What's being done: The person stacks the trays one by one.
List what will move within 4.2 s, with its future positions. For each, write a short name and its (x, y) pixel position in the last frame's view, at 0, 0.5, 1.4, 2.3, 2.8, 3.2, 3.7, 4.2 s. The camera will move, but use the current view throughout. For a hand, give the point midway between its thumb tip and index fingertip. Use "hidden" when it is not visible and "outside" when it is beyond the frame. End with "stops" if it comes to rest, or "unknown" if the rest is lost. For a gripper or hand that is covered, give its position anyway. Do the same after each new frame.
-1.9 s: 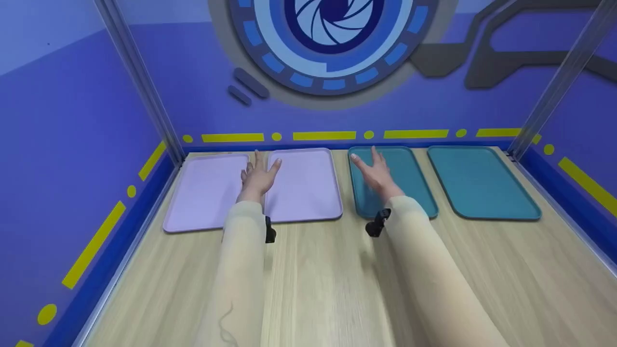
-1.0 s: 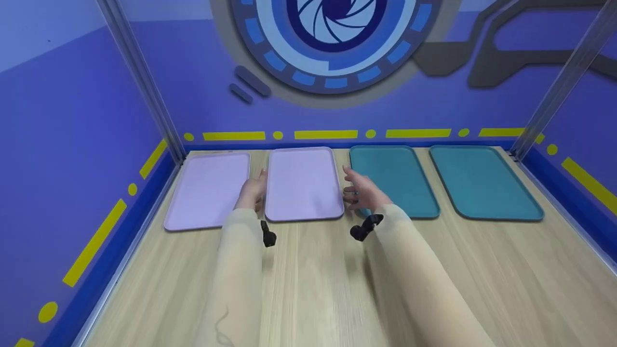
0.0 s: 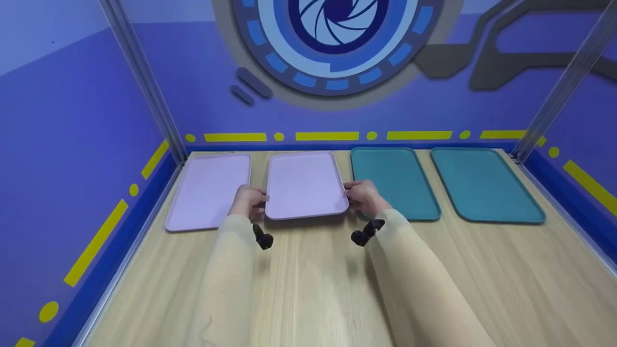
lavender plastic tray: (306, 184) (306, 189) (305, 209) stops
left hand: (272, 199) (271, 207) (269, 227) (269, 229) (269, 231) (269, 222) (310, 195) (353, 196)
right hand: (346, 194) (349, 203) (350, 227) (350, 230) (350, 230) (361, 222) (390, 199) (425, 186)

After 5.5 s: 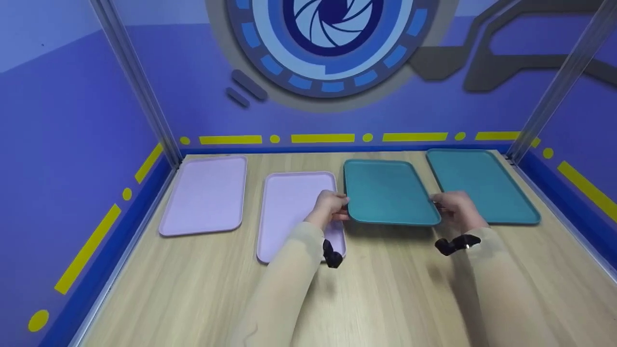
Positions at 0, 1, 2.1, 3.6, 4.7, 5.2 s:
teal plastic tray: (388, 192) (378, 189) (320, 197) (301, 213) stops
left hand: (351, 202) (339, 203) (281, 217) (263, 231) stops
right hand: (431, 204) (422, 201) (368, 208) (347, 223) stops

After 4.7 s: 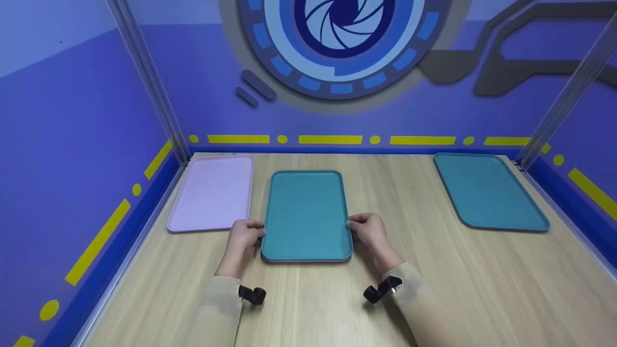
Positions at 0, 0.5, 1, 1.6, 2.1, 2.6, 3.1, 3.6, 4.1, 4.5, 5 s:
lavender plastic tray: (212, 193) (212, 193) (212, 193) (212, 193) (212, 193) (212, 193) (213, 192) (210, 202) (211, 208) (214, 209) (224, 196)
left hand: (267, 231) (268, 230) (269, 231) (246, 220) (176, 212) (171, 220) (172, 221) (168, 227) (174, 231) (180, 231) (188, 223)
right hand: (351, 225) (351, 225) (352, 225) (346, 208) (290, 205) (249, 214) (252, 210) (254, 212) (256, 219) (260, 220) (272, 210)

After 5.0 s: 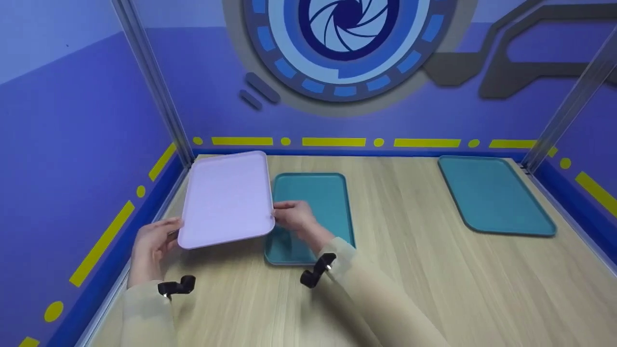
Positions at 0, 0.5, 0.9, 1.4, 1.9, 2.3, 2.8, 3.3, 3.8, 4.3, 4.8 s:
lavender plastic tray: (228, 199) (262, 192) (287, 196) (304, 204) (308, 211) stops
left hand: (192, 225) (224, 217) (247, 218) (264, 226) (270, 233) (271, 236) (271, 235) (271, 235) (271, 230) stops
right hand: (276, 213) (310, 210) (335, 217) (351, 227) (355, 233) (355, 237) (356, 238) (357, 239) (357, 239) (374, 220) (424, 199)

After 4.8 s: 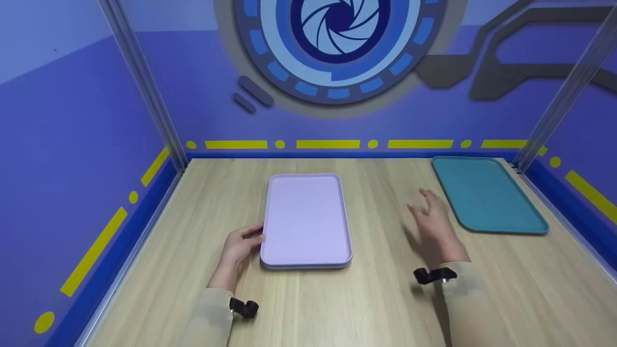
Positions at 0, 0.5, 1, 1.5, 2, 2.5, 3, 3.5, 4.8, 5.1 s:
teal plastic tray: (487, 193) (487, 193) (486, 194) (477, 199) (456, 209) (439, 217) (422, 224) stops
left hand: (267, 233) (267, 233) (268, 233) (267, 233) (268, 233) (267, 233) (267, 234) (267, 234) (368, 227) (380, 233)
right hand: (418, 200) (453, 201) (456, 213) (446, 218) (424, 229) (404, 240) (389, 252) (384, 254) (465, 215) (473, 224)

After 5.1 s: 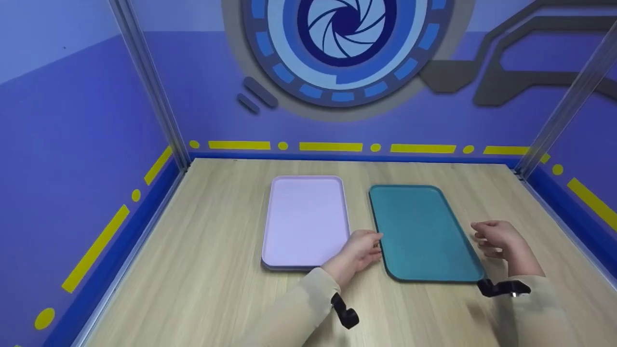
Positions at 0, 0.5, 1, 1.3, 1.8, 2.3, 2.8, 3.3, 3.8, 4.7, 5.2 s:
teal plastic tray: (423, 231) (423, 231) (423, 232) (423, 234) (415, 226) (394, 218) (367, 214) (337, 212) (314, 212) (308, 218) (308, 218)
left hand: (382, 237) (381, 238) (382, 238) (383, 241) (373, 235) (351, 227) (324, 224) (295, 225) (274, 225) (270, 229) (268, 229)
right hand: (476, 229) (467, 239) (468, 244) (467, 245) (461, 238) (439, 230) (413, 224) (385, 221) (361, 222) (354, 228) (354, 228)

